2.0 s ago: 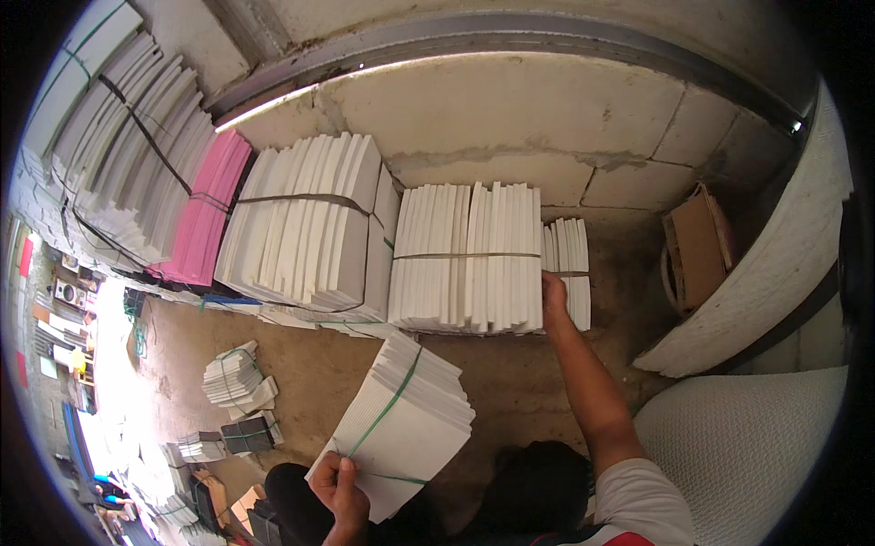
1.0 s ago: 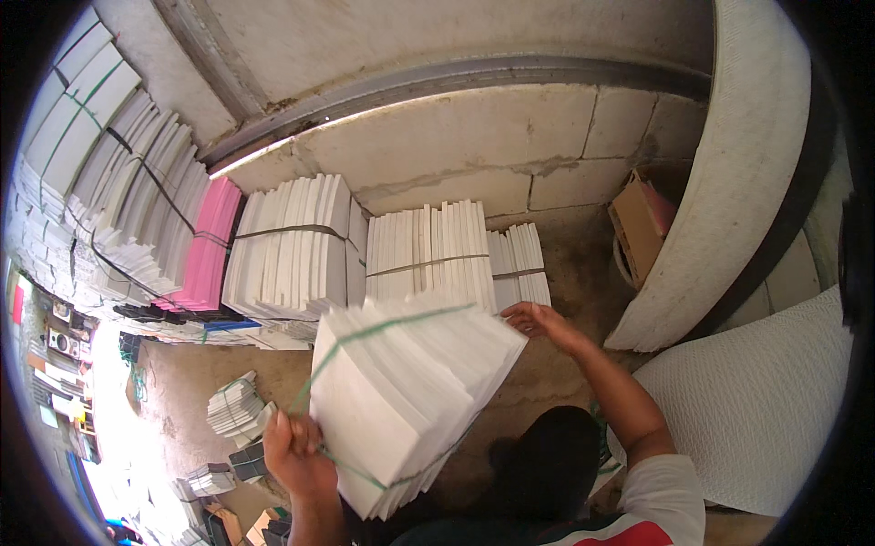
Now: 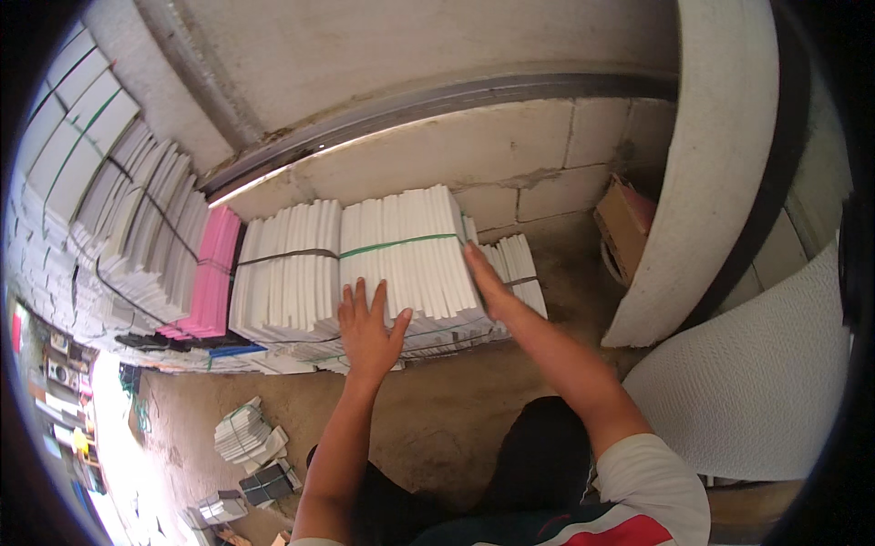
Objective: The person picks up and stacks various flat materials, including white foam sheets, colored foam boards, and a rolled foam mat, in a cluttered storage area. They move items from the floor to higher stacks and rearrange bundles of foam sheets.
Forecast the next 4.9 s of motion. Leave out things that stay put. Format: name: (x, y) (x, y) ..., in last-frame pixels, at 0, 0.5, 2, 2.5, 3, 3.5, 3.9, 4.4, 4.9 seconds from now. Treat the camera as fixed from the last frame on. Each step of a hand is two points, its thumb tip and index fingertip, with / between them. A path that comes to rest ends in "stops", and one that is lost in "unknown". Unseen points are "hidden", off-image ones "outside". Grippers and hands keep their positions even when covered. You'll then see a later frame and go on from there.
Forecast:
left hand: (407, 312)/(379, 281) (420, 315)/(395, 281) (421, 330)/(405, 282) (420, 323)/(404, 281) (428, 325)/(411, 278) (359, 339)/(328, 312) (320, 316)/(305, 289) (331, 309)/(317, 289) (320, 369)/(293, 348)
right hand: (462, 247)/(460, 244) (483, 253)/(476, 256) (410, 223)/(429, 186) (507, 219)/(504, 228) (476, 237)/(476, 242) (498, 258)/(499, 235) (480, 267)/(477, 247) (397, 344)/(370, 337) (381, 379)/(357, 380)

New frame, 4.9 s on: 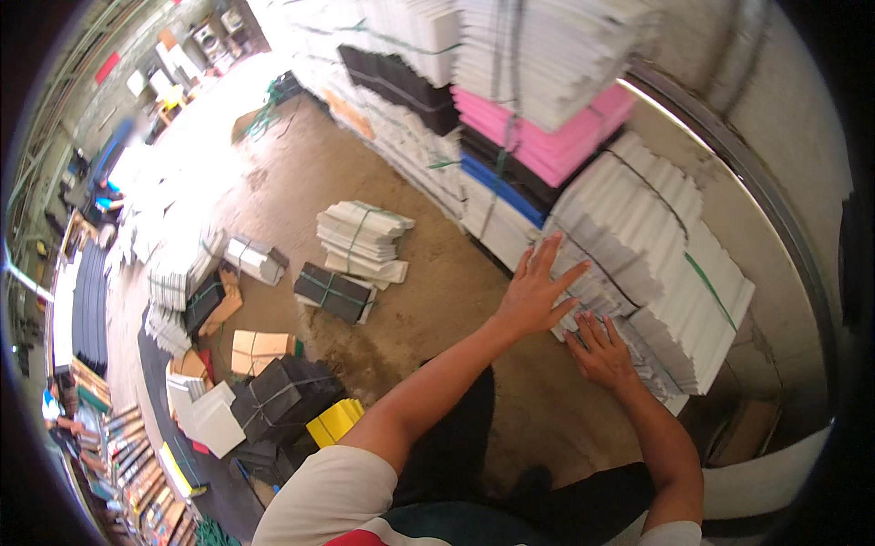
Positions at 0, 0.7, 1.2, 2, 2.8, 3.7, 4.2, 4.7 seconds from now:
left hand: (572, 298)/(580, 262) (385, 318)/(368, 306) (386, 319)/(357, 295) (372, 326)/(358, 297) (327, 395)/(288, 380) (323, 474)/(294, 477) (325, 475)/(297, 478) (319, 469)/(295, 480)
right hand: (581, 348)/(569, 330) (442, 278)/(430, 264) (374, 243)/(378, 210) (373, 253)/(371, 222) (342, 319)/(333, 275) (293, 419)/(250, 394) (269, 408)/(250, 378) (275, 348)/(285, 320)

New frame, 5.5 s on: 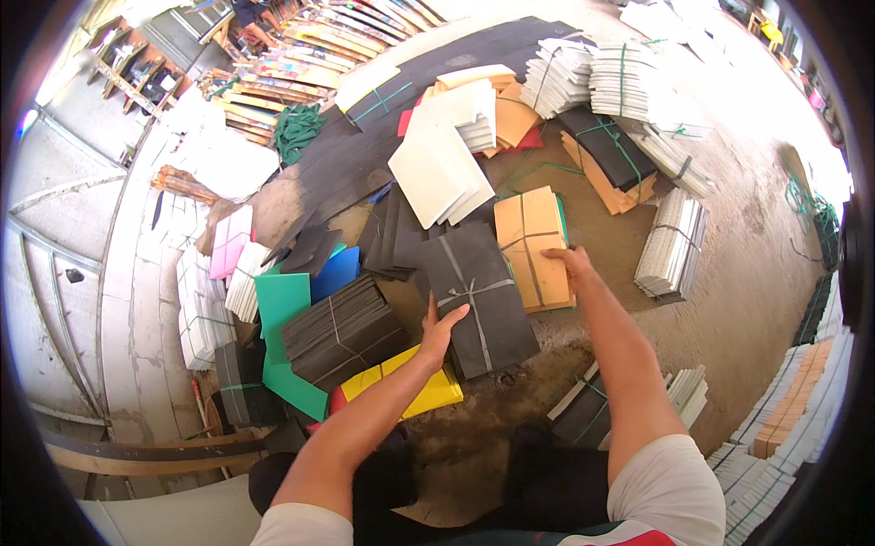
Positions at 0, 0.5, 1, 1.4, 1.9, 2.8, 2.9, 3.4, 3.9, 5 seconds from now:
black foam bundle with wide grey strap: (476, 298) (558, 296) (542, 299) (542, 299) (542, 299) (539, 244) (535, 221) stops
orange and green foam bundle: (535, 248) (624, 233) stops
black foam bundle with thin grey string: (343, 333) (343, 333) (343, 333) (348, 330) (394, 260) (398, 223) stops
left hand: (463, 307)/(438, 290) (562, 302)/(554, 263) (413, 330)/(410, 271) (369, 345)/(375, 282) (411, 259)/(383, 204) (512, 241)/(497, 241) (510, 225)/(511, 231) (303, 381)/(322, 391) (190, 280)/(206, 305) (265, 102)/(267, 117)
right hand: (542, 251)/(565, 250) (630, 248)/(645, 225) (558, 249)/(575, 213) (447, 310)/(453, 282) (550, 238)/(573, 203) (572, 210)/(608, 191) (555, 209)/(587, 185) (419, 305)/(465, 286) (232, 191)/(279, 183) (277, 95)/(300, 97)

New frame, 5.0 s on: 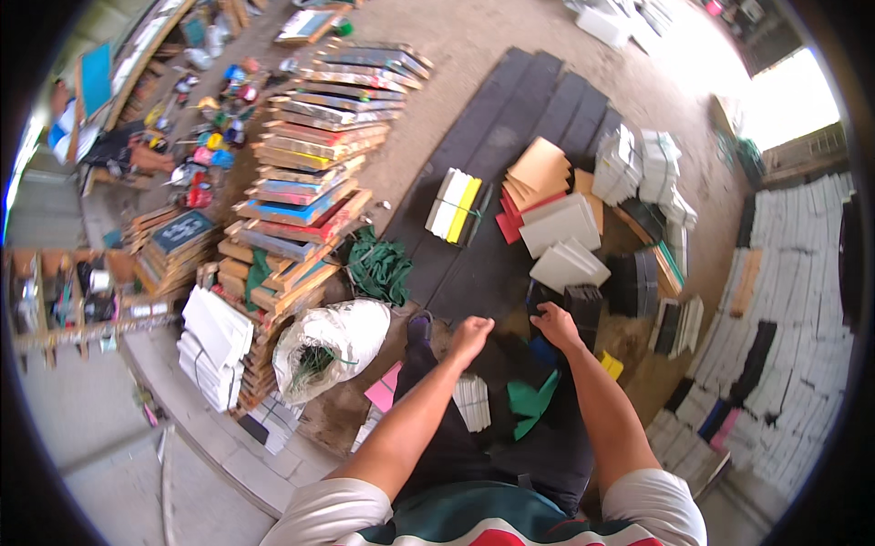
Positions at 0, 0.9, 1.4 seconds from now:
loose black foam sheet: (476, 353) (476, 353) (532, 375)
left hand: (491, 318)/(487, 323) (462, 336)/(457, 335) (473, 351)/(467, 349)
right hand: (531, 317)/(540, 305) (472, 362)/(492, 336) (493, 375)/(512, 353)

